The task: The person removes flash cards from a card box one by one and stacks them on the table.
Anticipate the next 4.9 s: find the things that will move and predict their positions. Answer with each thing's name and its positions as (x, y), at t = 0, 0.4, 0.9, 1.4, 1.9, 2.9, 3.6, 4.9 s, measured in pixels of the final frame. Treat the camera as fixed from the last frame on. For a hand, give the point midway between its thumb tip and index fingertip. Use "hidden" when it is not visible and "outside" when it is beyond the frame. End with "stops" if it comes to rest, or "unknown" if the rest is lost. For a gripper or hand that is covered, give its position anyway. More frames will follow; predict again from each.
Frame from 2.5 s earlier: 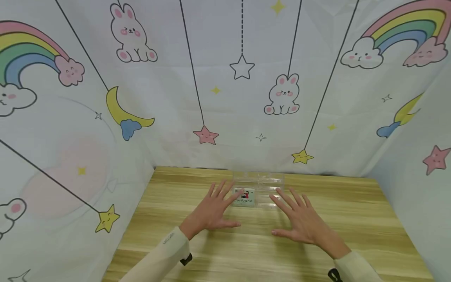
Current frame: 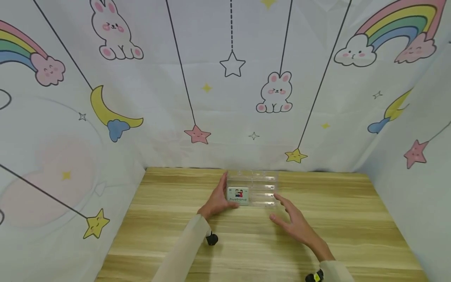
pale green "husband" flash card: (238, 195) (238, 195) (238, 195) (238, 196) (237, 196) (237, 198) (241, 196) (275, 220)
right hand: (268, 203) (257, 201) (244, 196) (244, 195) (243, 195) (240, 197) (241, 191) (272, 214)

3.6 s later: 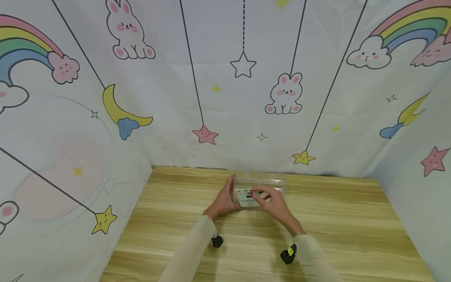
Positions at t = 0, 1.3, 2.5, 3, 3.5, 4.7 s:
pale green "husband" flash card: (248, 197) (281, 223) (286, 228) (286, 228) (286, 228) (283, 233)
right hand: (247, 192) (279, 216) (280, 226) (280, 226) (280, 227) (272, 214)

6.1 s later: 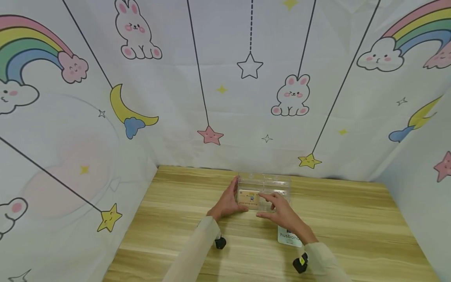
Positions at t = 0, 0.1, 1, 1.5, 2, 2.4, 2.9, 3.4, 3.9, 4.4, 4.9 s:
peach flash card with blue figure: (249, 197) (249, 197) (248, 197) (248, 197) (248, 197) (248, 197) (248, 198) (248, 198) (254, 196) (269, 203) (282, 215)
right hand: (253, 202) (253, 202) (252, 200) (252, 200) (250, 200) (251, 199) (249, 201) (246, 200) (253, 194) (265, 199) (279, 209)

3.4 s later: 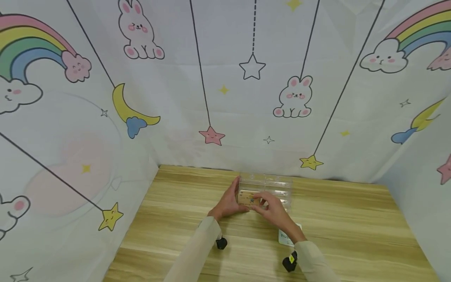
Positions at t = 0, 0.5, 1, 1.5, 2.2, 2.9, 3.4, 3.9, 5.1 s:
peach flash card with blue figure: (249, 199) (255, 197) (270, 204) (283, 216) (292, 231) (290, 232) (289, 232) stops
right hand: (247, 201) (254, 195) (266, 199) (280, 211) (290, 223) (286, 224) (285, 225) (284, 226) (285, 219)

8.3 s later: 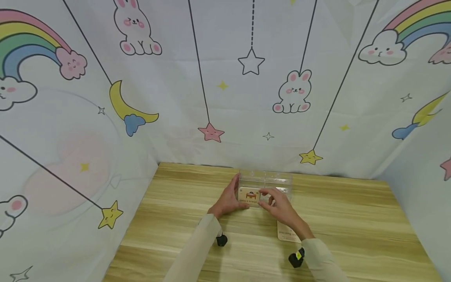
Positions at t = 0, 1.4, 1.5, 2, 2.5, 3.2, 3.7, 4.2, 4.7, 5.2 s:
peach "take a break" flash card with desk picture: (249, 196) (252, 196) (254, 196) (269, 203) (283, 212) (289, 226) stops
right hand: (254, 196) (252, 194) (254, 194) (266, 199) (282, 207) (287, 218) (288, 221) stops

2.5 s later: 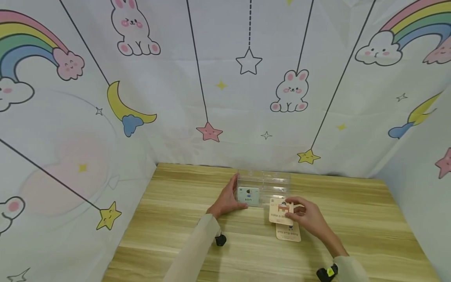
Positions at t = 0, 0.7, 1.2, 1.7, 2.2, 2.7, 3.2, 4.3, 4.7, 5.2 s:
peach "take a break" flash card with desk picture: (281, 211) (288, 225) (288, 227) stops
right hand: (280, 206) (286, 217) (287, 220) (284, 222) (284, 221) (284, 221) (285, 221) (266, 200) (256, 196) (254, 196)

